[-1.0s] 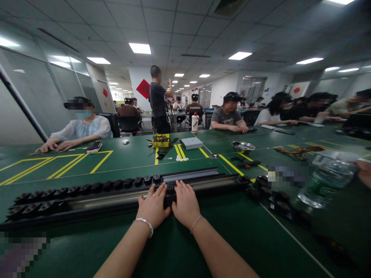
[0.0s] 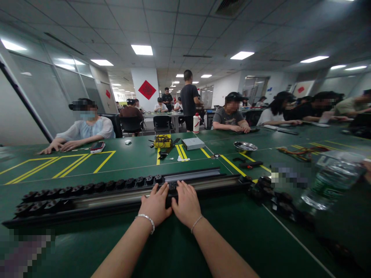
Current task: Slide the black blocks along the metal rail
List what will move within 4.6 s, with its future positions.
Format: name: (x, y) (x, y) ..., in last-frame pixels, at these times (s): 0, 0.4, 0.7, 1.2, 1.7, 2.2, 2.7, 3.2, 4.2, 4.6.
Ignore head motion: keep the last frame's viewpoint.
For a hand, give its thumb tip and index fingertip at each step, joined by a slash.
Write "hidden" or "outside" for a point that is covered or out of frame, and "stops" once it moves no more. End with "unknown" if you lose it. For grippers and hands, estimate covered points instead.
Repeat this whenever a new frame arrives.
black slider block: (173, 188) (173, 187) (173, 187) (174, 187) (175, 187) (177, 187) (178, 187) stops
right hand: (174, 198)/(175, 188) (174, 198)/(175, 188) (174, 198)/(175, 188) (174, 196)/(175, 188) (175, 194)/(177, 188) (178, 192)/(179, 187) (179, 192)/(180, 186) (183, 191)/(180, 186) (179, 189)/(181, 182) (180, 189)/(182, 182)

